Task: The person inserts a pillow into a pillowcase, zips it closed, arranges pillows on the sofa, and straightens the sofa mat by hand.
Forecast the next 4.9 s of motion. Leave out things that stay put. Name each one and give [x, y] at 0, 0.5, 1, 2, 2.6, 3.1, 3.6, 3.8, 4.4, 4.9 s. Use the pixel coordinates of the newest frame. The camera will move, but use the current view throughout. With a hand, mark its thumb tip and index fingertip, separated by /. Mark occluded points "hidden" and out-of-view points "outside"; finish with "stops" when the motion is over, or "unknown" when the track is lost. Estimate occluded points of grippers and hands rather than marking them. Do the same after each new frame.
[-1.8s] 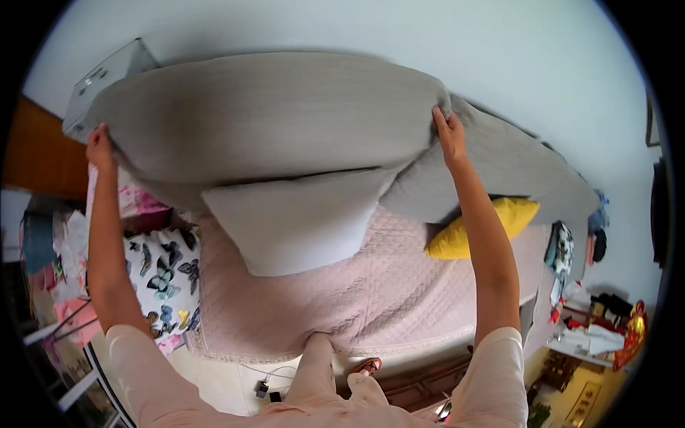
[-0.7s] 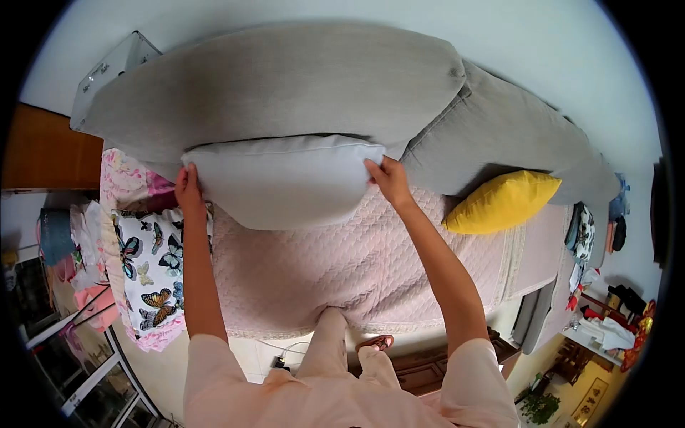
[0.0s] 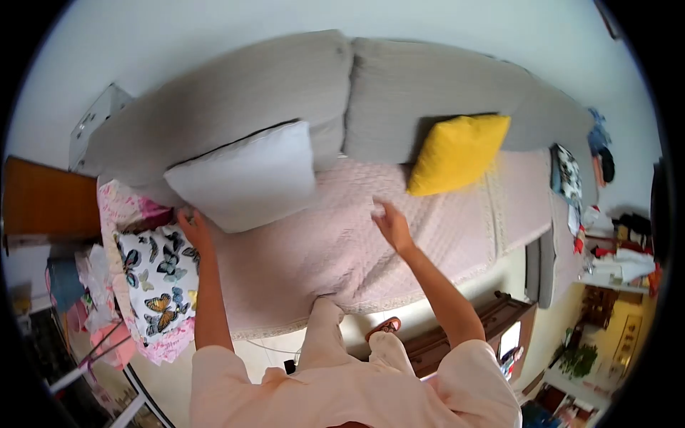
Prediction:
pink quilted sofa mat: [348, 241] [348, 241] [348, 241] [414, 239] [438, 236] [469, 232] [518, 234] stops
left hand: [199, 215]/[186, 213] [335, 328]/[329, 327] [389, 305]/[379, 296] [460, 282]/[456, 272] [460, 264]/[459, 262] [462, 271]/[462, 270] [464, 283]/[464, 282] [469, 282]/[469, 281] [541, 286]/[540, 286] [574, 304]/[574, 304]
right hand: [374, 220]/[378, 205] [437, 393]/[435, 396] [488, 355]/[485, 356] [489, 257]/[493, 252] [491, 255]/[493, 256] [487, 252]/[487, 248] [467, 252]/[467, 249] [468, 253]/[468, 251] [550, 287]/[550, 287] [575, 312]/[576, 313]

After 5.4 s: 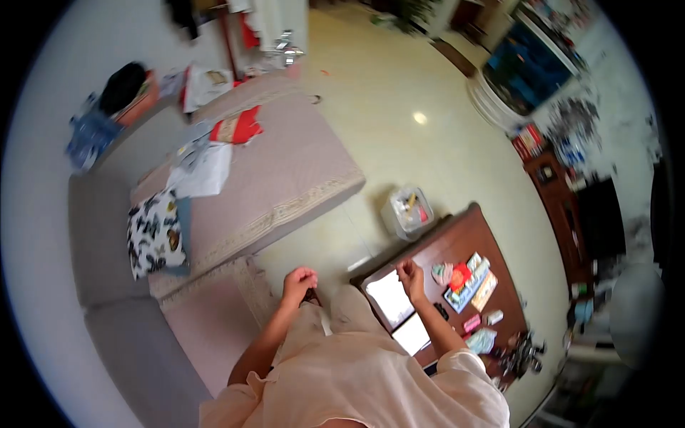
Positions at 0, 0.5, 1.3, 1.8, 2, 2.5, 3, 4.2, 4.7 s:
butterfly print pillow: [155, 233] [155, 233] [155, 233] [155, 233] [155, 233] [155, 233] [155, 233] [172, 289] [205, 342]
left hand: [315, 277]/[316, 275] [410, 200]/[411, 198] [435, 180]/[436, 168] [317, 187]/[311, 193] [267, 253]/[271, 259] [276, 356]/[279, 354] [263, 306]/[267, 304] [189, 325]/[190, 316] [191, 339]/[190, 341]
right hand: [398, 267]/[399, 271] [431, 209]/[430, 212] [444, 195]/[447, 192] [409, 198]/[410, 199] [368, 186]/[369, 187] [206, 227]/[211, 228] [162, 201]/[165, 188] [128, 263]/[130, 264] [150, 312]/[137, 325]

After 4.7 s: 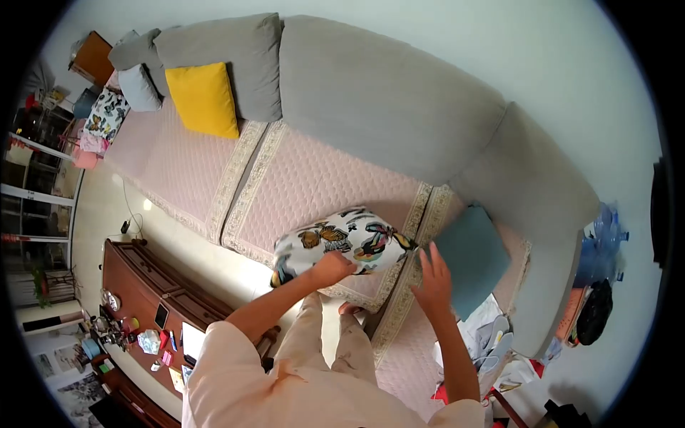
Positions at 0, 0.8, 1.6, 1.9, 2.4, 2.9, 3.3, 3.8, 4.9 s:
butterfly print pillow: [340, 246] [318, 204] [353, 131] [351, 128] [354, 134] stops
teal blue pillow: [471, 260] [471, 260] [471, 260] [471, 260] [471, 260] [466, 261] [492, 265] [529, 244] [527, 226]
left hand: [347, 272]/[347, 269] [242, 177]/[247, 174] [337, 144]/[318, 131] [341, 116]/[340, 124] [364, 257]/[365, 252] [401, 276]/[400, 275] [450, 264]/[440, 271] [492, 240]/[486, 241] [533, 207]/[535, 202]
right hand: [414, 283]/[423, 252] [386, 185]/[387, 183] [410, 170]/[415, 158] [375, 282]/[378, 276] [435, 307]/[438, 308] [477, 302]/[474, 308] [507, 291]/[501, 289] [550, 232]/[544, 240] [419, 358]/[417, 358]

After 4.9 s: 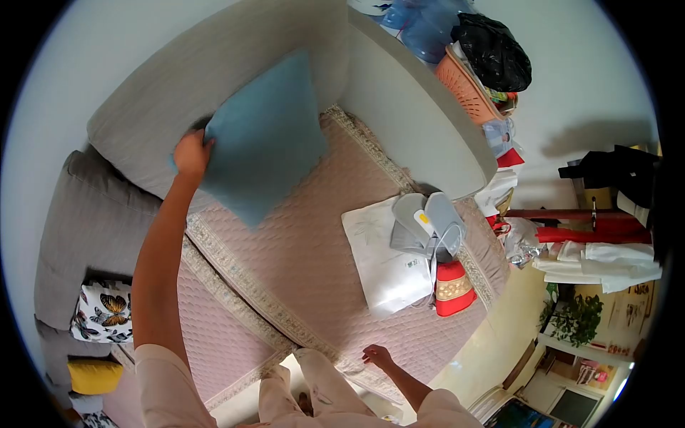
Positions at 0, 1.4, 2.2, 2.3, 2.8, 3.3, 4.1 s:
left hand: [210, 141]/[205, 134] [223, 191]/[202, 186] [252, 406]/[252, 404] [252, 424]/[253, 424] outside outside [408, 412]/[407, 411]
right hand: [364, 351]/[362, 351] [364, 350]/[362, 351] [365, 413]/[364, 413] [369, 426]/[368, 426] outside outside [485, 396]/[485, 396]

